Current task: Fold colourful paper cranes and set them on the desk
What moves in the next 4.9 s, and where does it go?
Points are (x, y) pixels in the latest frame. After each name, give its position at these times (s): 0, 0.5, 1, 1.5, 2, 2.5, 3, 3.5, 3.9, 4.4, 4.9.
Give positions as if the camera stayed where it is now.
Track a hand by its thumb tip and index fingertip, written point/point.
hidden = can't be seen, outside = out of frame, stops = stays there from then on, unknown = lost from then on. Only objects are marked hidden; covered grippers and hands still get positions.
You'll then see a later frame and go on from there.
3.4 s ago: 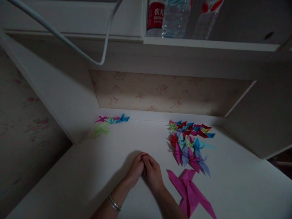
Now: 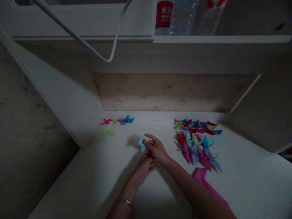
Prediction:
light turquoise paper crane: (143, 143) (159, 152) (155, 151) (155, 155) (155, 158) (158, 152) (160, 155) (160, 156) (159, 155) (157, 152) (156, 151)
left hand: (156, 158)/(154, 156) (162, 159)/(161, 153) (160, 154)/(160, 155) (159, 157)/(158, 154) (160, 157)/(160, 157) (159, 154)/(158, 151) (162, 157)/(161, 153) (163, 158)/(161, 154) (162, 158)/(161, 154) (159, 155)/(158, 152) (160, 155)/(157, 151)
right hand: (145, 141)/(144, 135) (167, 151)/(165, 149) (167, 153)/(166, 150) (169, 153)/(166, 148) (166, 157)/(162, 157) (168, 152)/(167, 156) (170, 150)/(166, 155) (170, 150)/(167, 156) (170, 150)/(166, 155) (167, 152)/(165, 155) (166, 153)/(163, 155)

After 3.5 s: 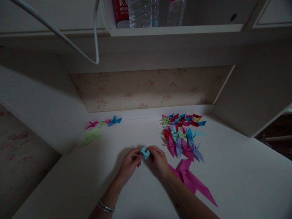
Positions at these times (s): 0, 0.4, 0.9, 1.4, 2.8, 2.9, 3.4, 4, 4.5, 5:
light turquoise paper crane: (145, 153) (145, 152) (143, 150) (142, 148) (141, 151) (141, 152) (142, 151) (142, 151) (142, 148) (142, 148)
left hand: (143, 155)/(143, 151) (143, 154)/(143, 151) (140, 152)/(140, 149) stops
right hand: (149, 146)/(147, 152) (150, 146)/(147, 151) (147, 148)/(146, 151) (146, 149)/(145, 152) (143, 153)/(142, 151) (143, 154)/(142, 152) (143, 154)/(141, 152) (143, 154)/(141, 152) (146, 149)/(143, 150) (146, 149)/(144, 150)

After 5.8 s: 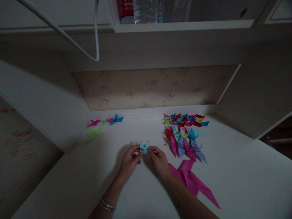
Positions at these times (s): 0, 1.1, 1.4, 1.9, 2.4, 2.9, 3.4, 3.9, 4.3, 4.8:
light turquoise paper crane: (144, 147) (206, 127) (205, 136) (200, 138) stops
left hand: (143, 152)/(141, 147) (144, 155)/(143, 150) (144, 154)/(143, 152) (143, 152)/(143, 152) (143, 153)/(143, 153) (143, 153)/(143, 153) (141, 154)/(142, 152) (142, 154)/(143, 152) (117, 127)/(118, 125) (113, 122)/(114, 121)
right hand: (148, 148)/(146, 149) (209, 129)/(208, 132) (208, 136)/(208, 137) (205, 139)/(204, 140) (207, 140)/(204, 137) (217, 134)/(215, 132) (142, 151)/(141, 154) (142, 155)/(140, 155) (140, 154)/(138, 154) (140, 152)/(137, 157)

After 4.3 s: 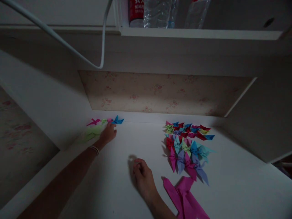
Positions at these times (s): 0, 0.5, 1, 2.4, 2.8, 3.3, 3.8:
bright blue paper crane: (116, 120) (116, 120) (118, 126) (133, 165) (136, 161) stops
small light pink paper crane: (110, 120) (111, 126) (112, 133) (112, 141) (110, 141) stops
left hand: (116, 130)/(118, 127) (112, 124)/(114, 123) (115, 128)/(114, 130) (111, 138)/(114, 137) (129, 155)/(130, 154) (135, 164)/(135, 166) (134, 162)/(134, 167)
right hand: (136, 164)/(133, 163) (135, 162)/(132, 167) (135, 165)/(133, 167) (136, 163)/(134, 166) (140, 160)/(137, 162) stops

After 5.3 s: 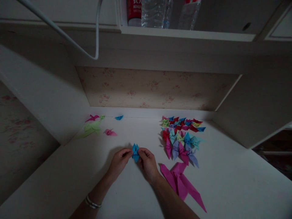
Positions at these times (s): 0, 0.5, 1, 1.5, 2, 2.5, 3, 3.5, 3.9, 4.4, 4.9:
bright blue paper crane: (136, 152) (135, 152) (136, 152) (135, 152) (135, 153) (135, 154) (153, 157) (205, 146) (204, 142) (199, 145) (204, 144)
left hand: (134, 151)/(134, 155) (134, 152)/(134, 152) (134, 151)/(134, 152) (133, 151)/(134, 153) (133, 151)/(133, 154) (133, 153)/(134, 154) (154, 158)/(155, 161) (209, 145)/(208, 146) (209, 141)/(209, 140) (204, 143)/(204, 142) (208, 144)/(208, 144)
right hand: (139, 149)/(137, 152) (139, 150)/(137, 152) (139, 150)/(137, 152) (139, 150)/(137, 152) (138, 150)/(136, 152) (138, 152)/(137, 155) (166, 162)/(162, 164) (177, 185)/(171, 186) (170, 189)/(165, 189) (171, 189)/(166, 189) (175, 187)/(170, 189)

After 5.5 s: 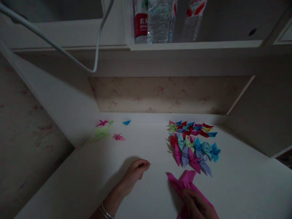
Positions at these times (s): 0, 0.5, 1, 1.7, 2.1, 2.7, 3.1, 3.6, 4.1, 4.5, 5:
small light pink paper crane: (119, 137) (119, 137) (119, 137) (120, 137) (142, 155) (143, 162) (143, 157) (144, 157) (143, 157) (143, 158) (145, 156)
left hand: (150, 164)/(151, 166) (142, 163)/(143, 164) (139, 157)/(141, 157) (135, 153)/(136, 155) (133, 150)/(138, 152) (141, 156)/(145, 164) (139, 155)/(143, 154) stops

